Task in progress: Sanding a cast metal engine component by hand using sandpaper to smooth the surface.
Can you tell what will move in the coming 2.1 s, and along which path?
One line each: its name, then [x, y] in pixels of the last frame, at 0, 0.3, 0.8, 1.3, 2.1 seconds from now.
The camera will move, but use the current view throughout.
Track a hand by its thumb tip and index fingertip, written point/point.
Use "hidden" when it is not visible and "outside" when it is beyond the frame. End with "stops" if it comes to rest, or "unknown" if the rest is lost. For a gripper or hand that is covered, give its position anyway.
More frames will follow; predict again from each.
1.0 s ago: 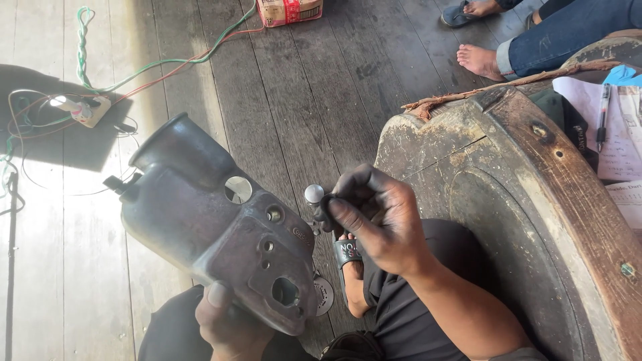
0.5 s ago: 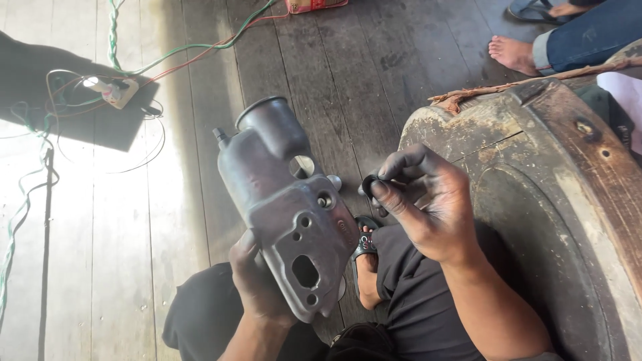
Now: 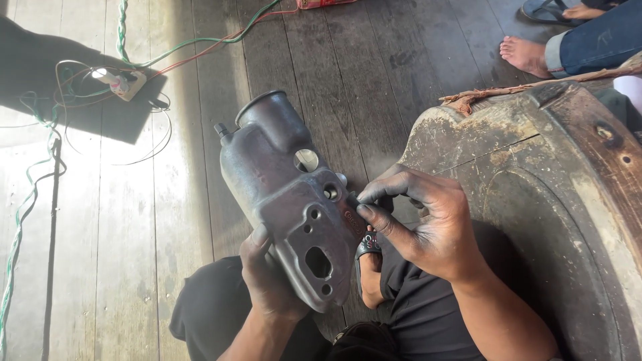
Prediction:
dark metal engine component: [287, 199] [271, 198] [268, 194] [282, 196] [276, 199]
left hand: outside/[298, 318] [266, 288]/[300, 207] [280, 260]/[292, 194] [286, 249]/[303, 183] [304, 261]/[293, 220]
right hand: [361, 217]/[368, 206] [357, 223]/[364, 194] [350, 231]/[351, 201] [364, 210]/[365, 202] [369, 223]/[364, 203]

